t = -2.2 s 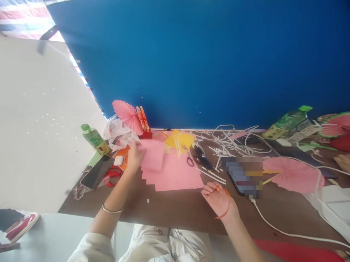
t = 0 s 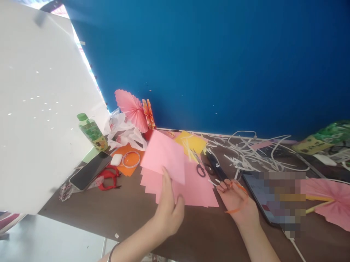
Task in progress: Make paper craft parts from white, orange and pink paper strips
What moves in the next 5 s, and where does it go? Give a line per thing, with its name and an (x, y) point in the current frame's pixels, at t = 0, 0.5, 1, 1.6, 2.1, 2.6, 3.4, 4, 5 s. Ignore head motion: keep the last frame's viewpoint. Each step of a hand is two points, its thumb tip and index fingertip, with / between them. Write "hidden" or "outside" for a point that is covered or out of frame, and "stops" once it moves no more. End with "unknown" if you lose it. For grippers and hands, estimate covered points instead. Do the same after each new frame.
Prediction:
pink paper sheet: (164, 156) (161, 196) (150, 208) (172, 178) (177, 180) stops
orange paper strip: (245, 196) (236, 202) (233, 203) (241, 206) (201, 199) (171, 191) stops
left hand: (177, 194)/(161, 169) (177, 202)/(175, 184) (176, 223)/(169, 188) (175, 193)/(182, 178) (186, 224)/(179, 194) (182, 234)/(176, 196) (176, 231)/(176, 201) stops
right hand: (231, 182)/(233, 183) (224, 188)/(226, 186) (218, 188)/(220, 187) (225, 190)/(227, 189) (191, 187)/(193, 186) (162, 180)/(164, 180) (160, 183)/(161, 184) stops

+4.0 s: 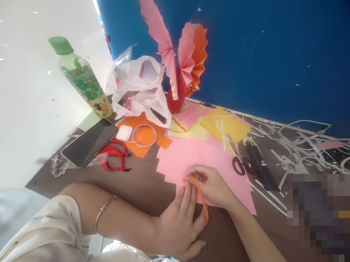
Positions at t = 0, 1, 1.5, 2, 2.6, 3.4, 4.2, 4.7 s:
orange paper strip: (201, 195) (201, 194) (202, 194) (203, 195) (201, 195) (200, 196) (199, 194) (196, 187)
left hand: (205, 244)/(205, 204) (205, 245)/(205, 206) (207, 245)/(206, 206) (206, 245)/(206, 205) (205, 245)/(205, 206) (205, 244)/(204, 206) (207, 261)/(208, 206) (206, 261)/(207, 205)

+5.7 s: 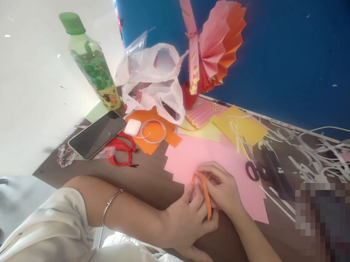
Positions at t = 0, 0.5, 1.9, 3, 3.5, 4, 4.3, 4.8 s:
orange paper strip: (206, 190) (204, 187) (197, 164) (198, 160) (197, 161) (196, 164) stops
left hand: outside/(217, 209) outside/(217, 208) outside/(218, 208) outside/(216, 208) outside/(217, 208) (214, 258)/(217, 207) stops
right hand: (198, 172)/(198, 173) (198, 170)/(197, 172) (199, 162)/(200, 165) (198, 159)/(202, 156) (197, 150)/(203, 143) (201, 151)/(202, 152) stops

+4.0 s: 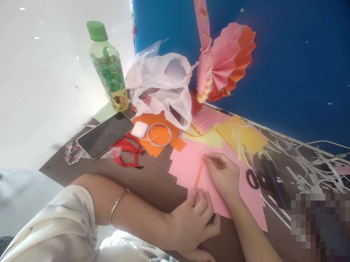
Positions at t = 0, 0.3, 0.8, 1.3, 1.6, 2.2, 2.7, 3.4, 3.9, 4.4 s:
orange paper strip: (200, 170) (200, 170) (200, 171) (200, 171) (200, 172) (206, 165) (203, 166) (203, 165) (211, 171) (211, 171)
left hand: outside/(220, 213) (216, 261)/(220, 212) outside/(221, 212) (216, 261)/(220, 212) (217, 259)/(220, 213) (219, 225)/(204, 188) (219, 225)/(203, 191) (219, 226)/(203, 191) (217, 224)/(204, 191) (214, 209)/(215, 178)
right hand: (205, 157)/(206, 157) (204, 157)/(206, 157) (205, 157)/(206, 157) (205, 157)/(206, 157) (205, 157)/(205, 157) (206, 165)/(209, 162) (206, 155)/(207, 154) (206, 154)/(207, 155) (224, 143)/(226, 148) (249, 183)/(243, 179)

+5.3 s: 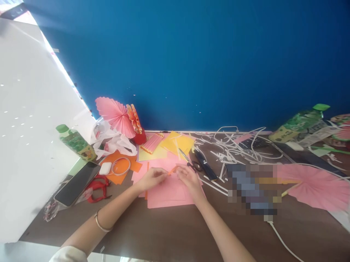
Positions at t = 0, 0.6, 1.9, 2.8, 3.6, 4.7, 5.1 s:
orange paper strip: (172, 172) (175, 173) (171, 166) (179, 172) (171, 161) (163, 161) (162, 162)
right hand: (176, 172)/(174, 166) (181, 170)/(183, 165) (176, 178)/(174, 176) (175, 178)/(168, 176) stops

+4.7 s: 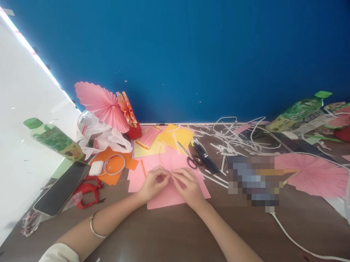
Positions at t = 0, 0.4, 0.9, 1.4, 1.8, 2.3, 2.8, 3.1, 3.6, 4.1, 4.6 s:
orange paper strip: (162, 158) (161, 158) (160, 158) (163, 161) (169, 172) (172, 177) (165, 174) (164, 174) (164, 170) (160, 170) (149, 171)
white tape backing strip: hidden hidden hidden hidden hidden (187, 165) (190, 159) (193, 158) (195, 159) (216, 150) hidden
left hand: (169, 176)/(171, 177) (168, 176)/(172, 177) (168, 178)/(171, 179) (168, 178)/(170, 179) (167, 181)/(170, 182) (165, 188)/(163, 188) (154, 182)/(152, 182) (151, 180)/(149, 180) (147, 177)/(146, 176) (146, 175)/(145, 175) (149, 174)/(148, 175)
right hand: (175, 176)/(169, 175) (175, 177)/(170, 175) (175, 177)/(170, 177) (176, 177)/(171, 177) (183, 171)/(179, 171) (196, 159)/(193, 159) (202, 153)/(198, 154) (206, 154)/(202, 155) (212, 154)/(208, 155) (224, 149)/(223, 148) (161, 177)/(156, 177)

